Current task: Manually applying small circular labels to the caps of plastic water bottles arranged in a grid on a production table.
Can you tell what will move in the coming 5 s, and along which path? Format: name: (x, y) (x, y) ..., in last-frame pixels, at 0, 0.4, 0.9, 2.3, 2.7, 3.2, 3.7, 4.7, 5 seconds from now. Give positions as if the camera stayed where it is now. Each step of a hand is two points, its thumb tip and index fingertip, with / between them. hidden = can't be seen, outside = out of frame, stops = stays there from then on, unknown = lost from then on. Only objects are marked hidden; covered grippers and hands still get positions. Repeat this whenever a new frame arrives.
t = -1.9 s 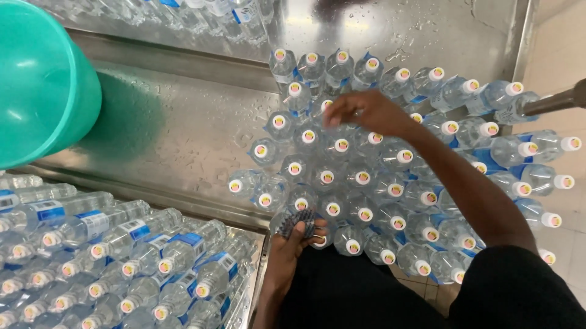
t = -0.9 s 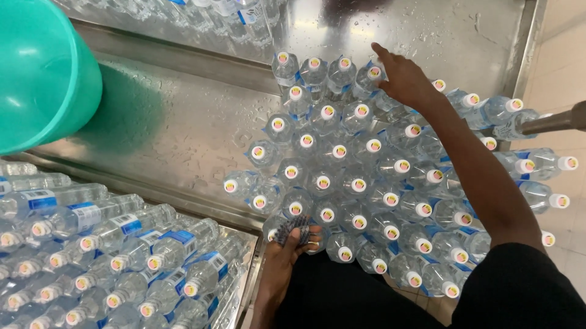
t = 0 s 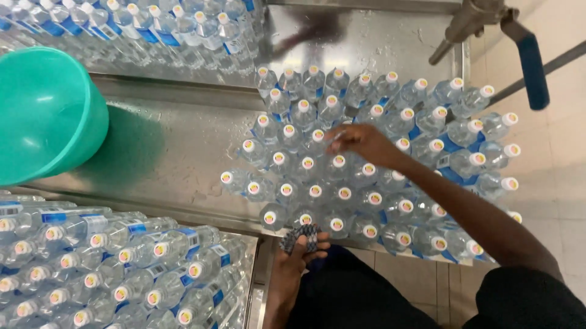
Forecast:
bundle of printed plastic cap seals: (300, 239) (303, 247) (321, 225) (342, 193) (328, 198) (313, 201) (329, 193) (341, 200) (334, 200)
left hand: (303, 234)/(317, 228) (307, 245)/(318, 241) (324, 219)/(332, 215) (350, 190)/(362, 193) (333, 192)/(346, 194) (317, 195)/(322, 193) (334, 185)/(344, 186) (348, 195)/(352, 190) (341, 193)/(346, 191)
right hand: (334, 145)/(327, 139) (374, 63)/(365, 62) (363, 84)/(365, 82) (355, 179)/(346, 172) (384, 80)/(377, 74) (388, 76)/(386, 72) (386, 84)/(384, 68) (438, 69)/(440, 70) (418, 78)/(419, 78)

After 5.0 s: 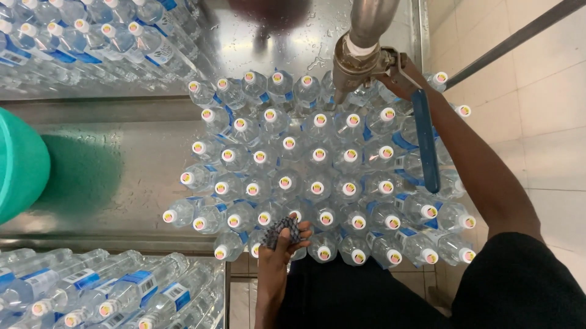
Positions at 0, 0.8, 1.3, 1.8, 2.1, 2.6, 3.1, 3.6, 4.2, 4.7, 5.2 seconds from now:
bundle of printed plastic cap seals: (281, 232) (296, 233) (304, 230) (319, 227) (320, 231) (309, 270) (311, 276) (370, 261) (354, 238) (347, 233) (351, 233)
left hand: (286, 227)/(296, 217) (301, 228)/(308, 217) (310, 226)/(317, 215) (327, 223)/(336, 216) (331, 231)/(338, 222) (315, 270)/(326, 254) (318, 284)/(329, 271) (382, 263)/(391, 260) (362, 232)/(362, 221) (356, 228)/(355, 219) (358, 227)/(358, 215)
right hand: (369, 68)/(371, 66) (369, 82)/(374, 80) (371, 85)/(363, 74) (397, 324)/outside outside outside outside (386, 256)/(375, 244) (418, 66)/(410, 61) (407, 74)/(405, 71) (405, 79)/(397, 51)

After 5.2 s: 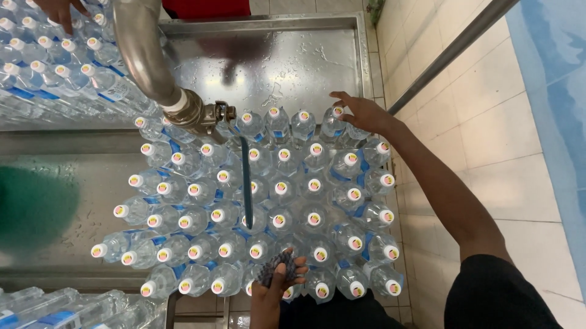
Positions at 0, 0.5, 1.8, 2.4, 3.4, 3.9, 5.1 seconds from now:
bundle of printed plastic cap seals: (277, 269) (280, 267) (311, 251) (303, 259) (296, 265) (261, 278) outside
left hand: (282, 262)/(289, 250) (285, 263)/(292, 251) (320, 248)/(333, 252) (310, 254)/(317, 241) (303, 260)/(310, 247) (265, 277)/(277, 257) outside/(149, 324)
right hand: (339, 119)/(331, 95) (340, 116)/(337, 111) (328, 249)/(317, 234) (368, 105)/(363, 95) (369, 123)/(368, 110) (296, 236)/(291, 220) (128, 144)/(130, 139)

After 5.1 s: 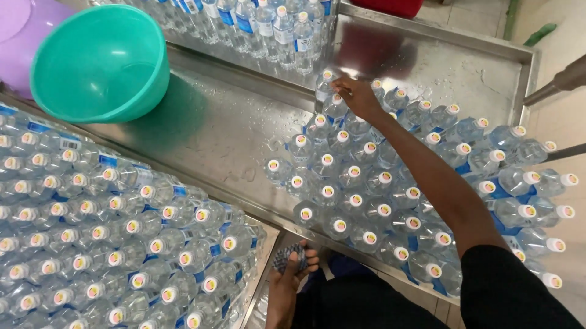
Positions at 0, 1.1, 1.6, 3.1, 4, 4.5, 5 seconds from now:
bundle of printed plastic cap seals: (289, 258) (310, 237) (326, 220) (328, 229) (345, 215) (332, 222) (335, 221)
left hand: (294, 252)/(304, 243) (316, 232)/(324, 222) (338, 225)/(343, 212) (337, 226)/(348, 223) (364, 217)/(361, 220) (346, 221)/(350, 220) (349, 220)/(350, 215)
right hand: (335, 87)/(331, 85) (341, 106)/(333, 94) (335, 210)/(331, 195) (366, 121)/(362, 108) (365, 205)/(358, 194) (395, 104)/(389, 102) (394, 122)/(396, 121)

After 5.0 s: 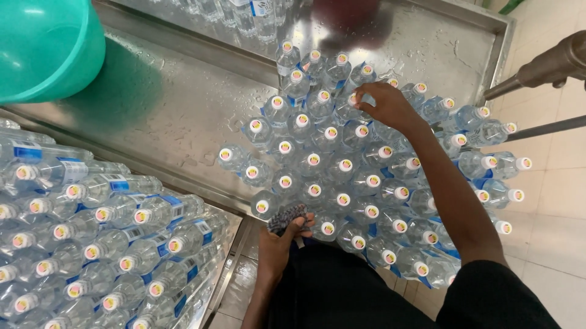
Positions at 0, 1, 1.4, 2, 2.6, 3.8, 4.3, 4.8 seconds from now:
bundle of printed plastic cap seals: (287, 218) (304, 209) (282, 212) (289, 222) (300, 223) (339, 239) (349, 242) (349, 231)
left hand: (301, 217)/(305, 209) (322, 212)/(322, 211) (292, 215)/(295, 198) (300, 221)/(305, 210) (320, 217)/(305, 223) (357, 238)/(355, 229) (370, 241)/(368, 235) (377, 235)/(367, 224)
right hand: (355, 104)/(358, 103) (334, 193)/(332, 182) (405, 107)/(399, 102) (396, 127)/(400, 109) (341, 200)/(341, 177) (430, 132)/(425, 126) (426, 137)/(420, 117) (406, 187)/(405, 166)

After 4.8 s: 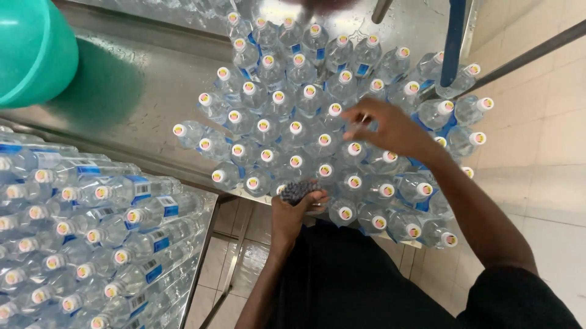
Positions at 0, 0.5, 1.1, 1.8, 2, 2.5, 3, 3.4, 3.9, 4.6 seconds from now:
bundle of printed plastic cap seals: (299, 191) (314, 187) (296, 189) (303, 189) (306, 190) (307, 193) (300, 195) (310, 188) (321, 182) (315, 185)
left hand: (323, 190)/(318, 183) (330, 191)/(330, 191) (308, 190)/(316, 178) (314, 188)/(319, 179) (318, 190)/(323, 180) (318, 192)/(323, 181) (311, 194)/(317, 183) (323, 190)/(328, 181) (343, 189)/(341, 187) (328, 188)/(333, 175)
right hand: (348, 140)/(346, 119) (341, 176)/(339, 166) (415, 75)/(409, 66) (415, 94)/(416, 82) (408, 94)/(415, 84) (410, 94)/(407, 79) (404, 98)/(406, 81) (407, 97)/(402, 82) (338, 182)/(333, 162) (453, 90)/(448, 79)

